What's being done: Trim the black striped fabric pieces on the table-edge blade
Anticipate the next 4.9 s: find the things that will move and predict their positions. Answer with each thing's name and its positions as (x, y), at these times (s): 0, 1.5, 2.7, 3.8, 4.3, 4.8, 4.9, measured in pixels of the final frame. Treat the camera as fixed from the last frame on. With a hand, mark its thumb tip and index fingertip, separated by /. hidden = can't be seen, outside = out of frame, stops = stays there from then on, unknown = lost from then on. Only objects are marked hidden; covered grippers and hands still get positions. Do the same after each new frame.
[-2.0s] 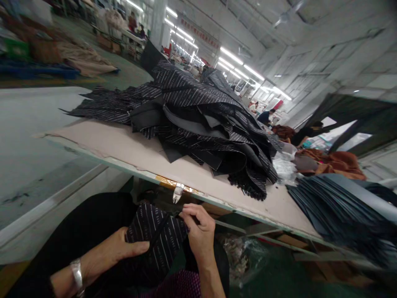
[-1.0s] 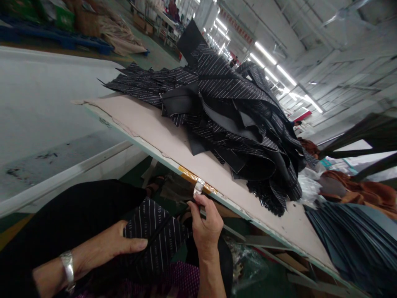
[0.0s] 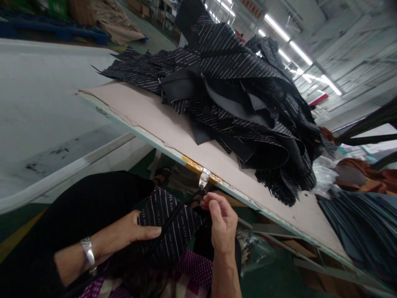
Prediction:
black striped fabric piece: (167, 225) (177, 234) (179, 221) (187, 204) stops
left hand: (162, 231)/(168, 229) (195, 213)/(187, 213) (197, 207)/(189, 208) (201, 197)/(194, 199) (202, 194)/(193, 200) (205, 192)/(197, 201) (205, 192)/(196, 199)
right hand: (208, 200)/(206, 195) (191, 216)/(189, 213) (196, 215)/(193, 211) (195, 208)/(191, 211) (197, 211)/(198, 209) (204, 199)/(198, 206) (204, 197)/(198, 205)

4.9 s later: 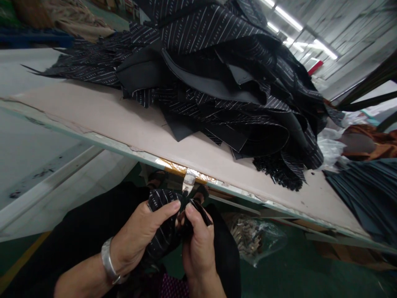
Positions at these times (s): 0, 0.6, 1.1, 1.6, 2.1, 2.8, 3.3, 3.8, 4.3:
black striped fabric piece: (167, 223) (167, 223) (166, 243) (176, 219) (169, 217) stops
left hand: (185, 203)/(180, 210) (180, 199)/(180, 211) (184, 210)/(173, 221) (169, 215)/(175, 207) (180, 204)/(178, 207) (181, 202)/(179, 206) (182, 201)/(180, 201) (185, 199)/(184, 205) (187, 196)/(180, 204)
right hand: (188, 207)/(184, 217) (191, 206)/(188, 218) (180, 219)/(183, 234) (189, 211)/(189, 219) (186, 206)/(181, 206) (186, 204)/(182, 201) (187, 200)/(183, 200) (187, 201)/(183, 200) (188, 199)/(184, 205)

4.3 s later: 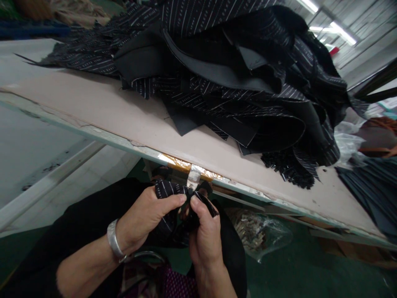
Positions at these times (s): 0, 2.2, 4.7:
black striped fabric piece: (174, 214) (194, 193) hidden
left hand: (191, 195)/(185, 202) (190, 167)/(189, 169) (170, 226)/(173, 212)

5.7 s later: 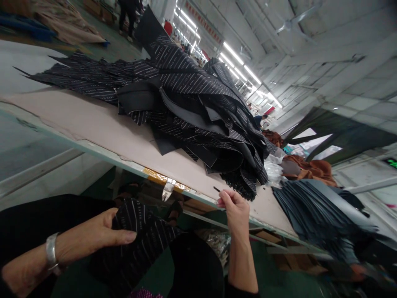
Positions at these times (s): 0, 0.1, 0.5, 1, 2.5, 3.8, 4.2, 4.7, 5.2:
black striped fabric piece: (138, 240) (139, 242) (135, 242) (127, 237) (152, 239) (147, 234) (147, 223) (147, 221) (148, 218)
small black zipper slider: (218, 190) (211, 205) (174, 214) (165, 203) stops
left hand: (138, 236)/(146, 234) (139, 239)/(149, 233) (132, 240)/(143, 234) (122, 238)/(127, 240) (155, 249)/(157, 247) (161, 213)/(154, 219) (162, 208)/(154, 215) (163, 201)/(153, 220) (164, 200)/(155, 218)
right hand: (222, 191)/(221, 194) (217, 197)/(214, 198) (179, 213)/(178, 208) (162, 206)/(160, 200) (165, 240)/(171, 217) (154, 236)/(160, 227) (156, 235)/(153, 230) (166, 208)/(161, 224) (166, 207)/(161, 222)

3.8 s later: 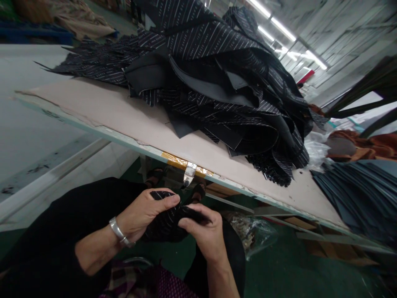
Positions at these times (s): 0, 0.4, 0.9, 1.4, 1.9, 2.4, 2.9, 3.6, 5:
black striped fabric piece: (171, 219) (169, 207) (169, 206) (171, 203) (171, 202) (171, 203) (172, 202) (172, 202) (182, 195)
left hand: (182, 198)/(177, 203) (183, 193)/(176, 199) (184, 186)/(176, 205) (185, 185)/(177, 202) (186, 182)/(176, 201) (185, 185)/(177, 203) (186, 183)/(179, 201) (188, 184)/(181, 201) (185, 180)/(180, 190)
right hand: (178, 220)/(183, 212) (179, 220)/(175, 216) (188, 193)/(184, 209) (188, 192)/(184, 207) (187, 191)/(185, 205) (187, 191)/(183, 205) (187, 191)/(184, 204) (188, 190)/(186, 204) (191, 191)/(190, 195)

